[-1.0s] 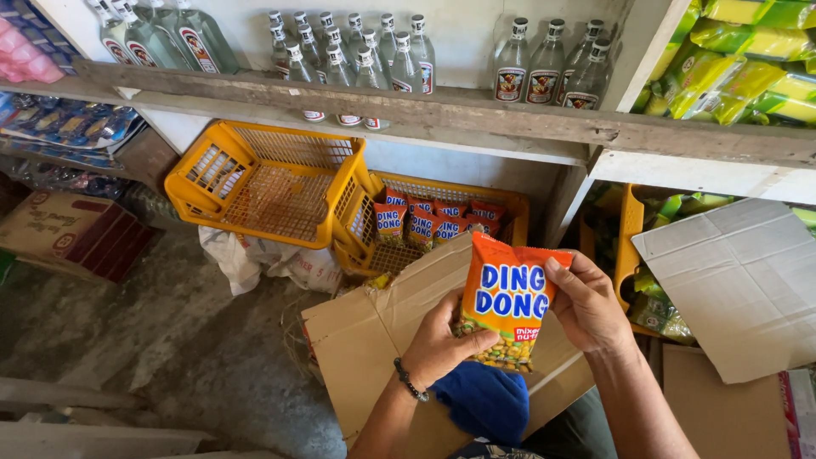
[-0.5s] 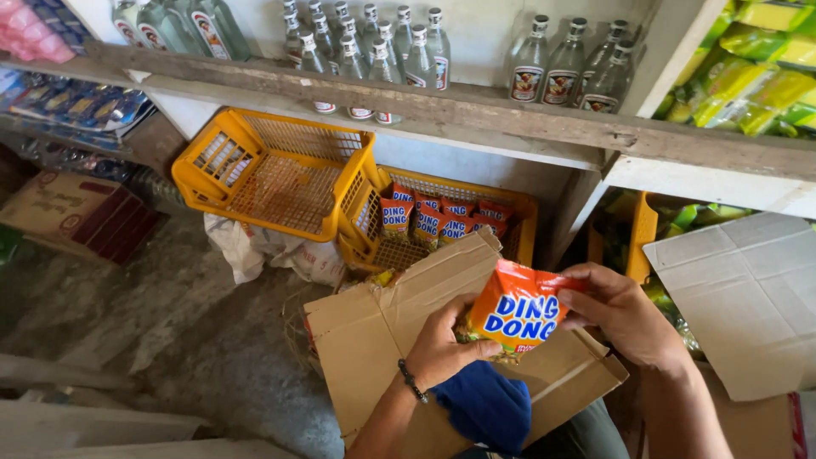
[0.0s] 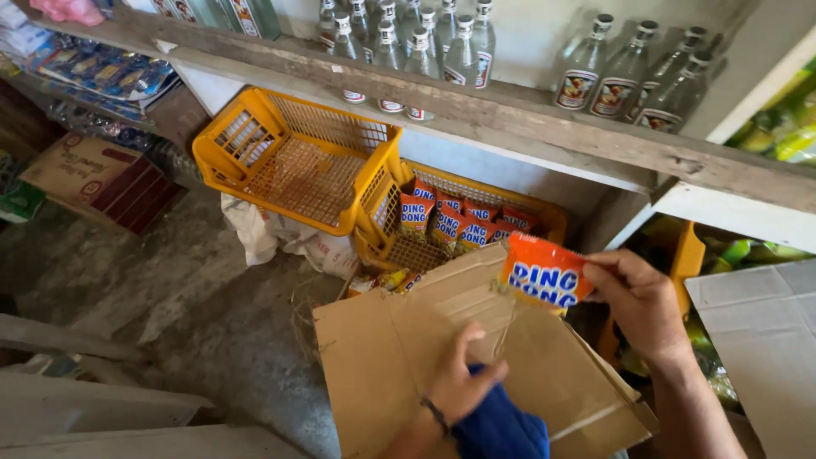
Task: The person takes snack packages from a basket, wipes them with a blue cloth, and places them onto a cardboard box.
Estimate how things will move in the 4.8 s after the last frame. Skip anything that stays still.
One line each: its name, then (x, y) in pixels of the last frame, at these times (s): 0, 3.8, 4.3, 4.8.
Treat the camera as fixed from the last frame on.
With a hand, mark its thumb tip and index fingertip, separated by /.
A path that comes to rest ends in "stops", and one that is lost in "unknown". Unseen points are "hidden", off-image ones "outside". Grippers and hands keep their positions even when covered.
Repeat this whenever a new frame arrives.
orange Ding Dong snack packet: (542, 277) (403, 227) stops
right hand: (591, 276)/(584, 265) (418, 306)/(410, 289) (420, 276)/(407, 270) (448, 264)/(434, 251)

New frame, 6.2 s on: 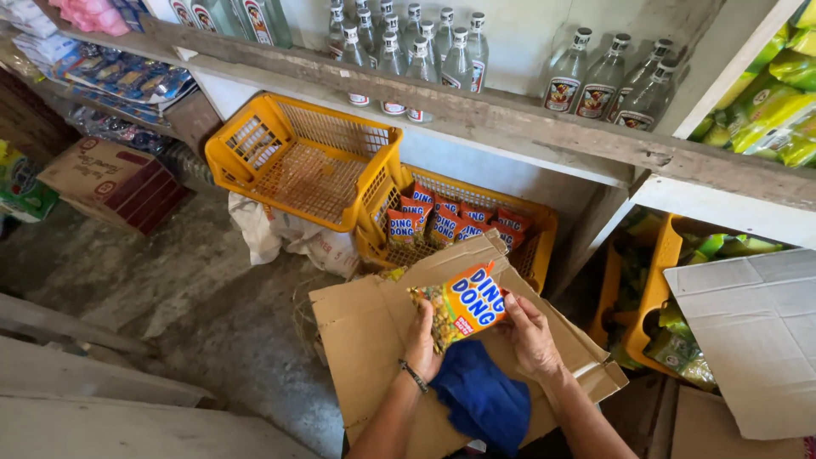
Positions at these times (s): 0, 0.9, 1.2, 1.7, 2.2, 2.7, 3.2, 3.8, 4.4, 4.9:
orange Ding Dong snack packet: (462, 307) (473, 313) (480, 333) (469, 344) (457, 345) (454, 340) (447, 342) (443, 340) (441, 339) (452, 330)
left hand: (418, 302)/(446, 293) (407, 301)/(444, 304) (424, 308)/(466, 313) (449, 352)/(460, 320) (467, 331)/(456, 313) (447, 304)/(443, 307) (421, 292)/(424, 305) (410, 290)/(419, 306) (406, 290)/(418, 304) (426, 292)/(437, 291)
right hand: (512, 300)/(496, 292) (527, 294)/(507, 289) (525, 295)/(515, 301) (487, 308)/(487, 301) (468, 299)/(465, 300) (471, 292)/(468, 299) (468, 301)/(464, 302) (452, 314)/(455, 307) (467, 301)/(461, 313) (480, 294)/(475, 303)

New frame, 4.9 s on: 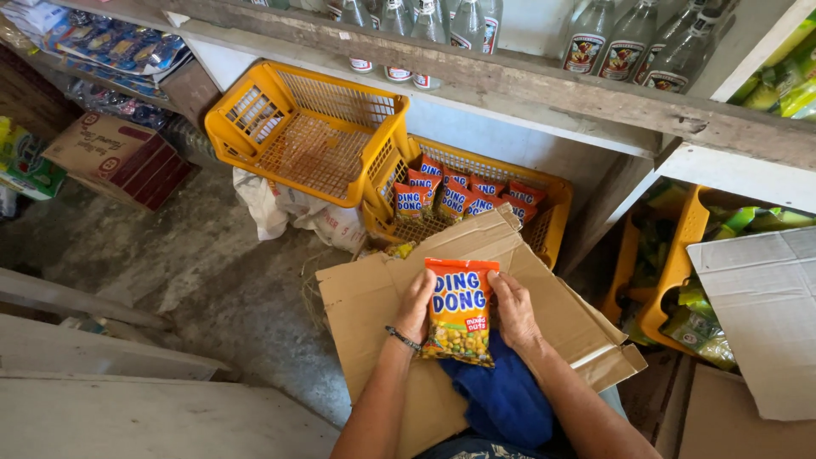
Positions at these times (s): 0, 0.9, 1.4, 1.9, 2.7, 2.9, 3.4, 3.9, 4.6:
orange Ding Dong snack packet: (459, 311) (468, 287) (469, 287) (474, 285) (475, 286) (474, 288) (473, 290) (480, 309) (482, 314)
left hand: (431, 272)/(443, 270) (452, 295)/(452, 286) (454, 299)/(452, 288) (458, 300)/(455, 281) (454, 295)/(455, 283) (438, 285)/(450, 285) (448, 291)/(454, 284) (460, 320)/(464, 302) (468, 323)/(470, 304)
right hand: (489, 273)/(484, 283) (473, 277)/(478, 271) (482, 270)/(482, 267) (489, 269)/(488, 266) (494, 270)/(492, 267) (501, 268)/(494, 268) (505, 268)/(493, 269) (516, 261)/(500, 262) (502, 275)/(502, 274)

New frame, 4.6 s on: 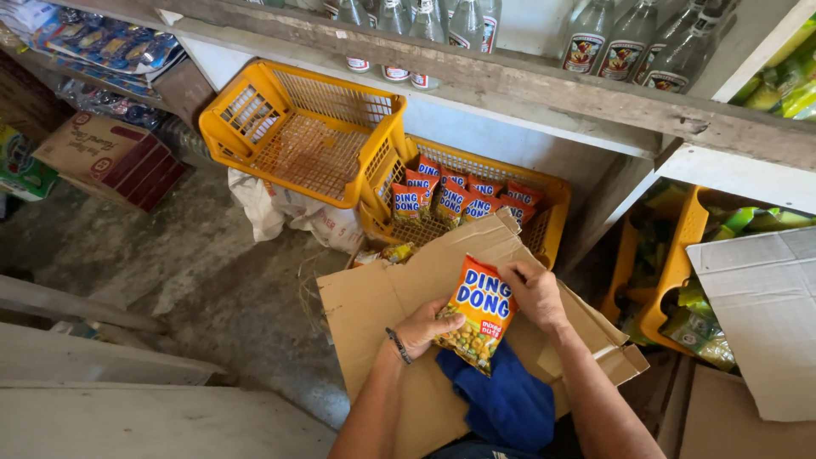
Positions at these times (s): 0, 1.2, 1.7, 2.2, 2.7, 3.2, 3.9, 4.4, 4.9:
orange Ding Dong snack packet: (479, 312) (482, 287) (475, 277) (475, 278) (475, 278) (472, 283) stops
left hand: (466, 322)/(467, 303) (450, 294)/(455, 287) (443, 291)/(446, 279) (443, 291)/(445, 278) (448, 293)/(448, 278) (454, 302)/(450, 285) (456, 302)/(452, 284) (452, 299)/(451, 285) (449, 299)/(449, 284)
right hand: (499, 274)/(498, 273) (533, 248)/(524, 253) (488, 268)/(489, 260) (495, 270)/(492, 262) (478, 278)/(486, 265) (486, 267)/(481, 270) (488, 267)/(486, 267) (508, 261)/(486, 268) (492, 267)/(484, 272)

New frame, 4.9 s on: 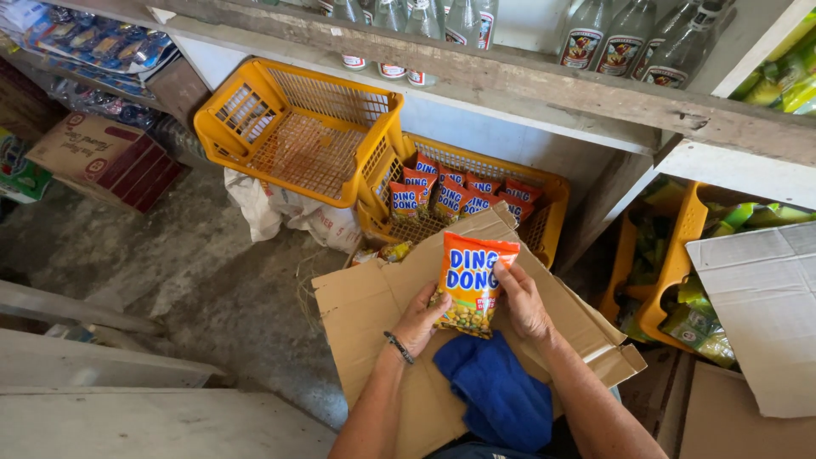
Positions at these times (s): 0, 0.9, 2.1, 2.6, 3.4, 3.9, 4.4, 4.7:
orange Ding Dong snack packet: (472, 283) (469, 284) (468, 280) (460, 272) (453, 267) (451, 262) stops
left hand: (449, 296)/(450, 280) (450, 294)/(451, 284) (455, 297)/(450, 289) (445, 287)/(446, 280) (434, 274)/(445, 280) (448, 290)/(442, 277) (457, 308)/(443, 284) (459, 310)/(442, 284)
right hand: (493, 264)/(485, 269) (482, 271)/(482, 269) (478, 279)/(480, 268) (457, 302)/(467, 271) (454, 310)/(466, 265) (452, 311)/(465, 265) (462, 295)/(469, 261) (463, 299)/(469, 262)

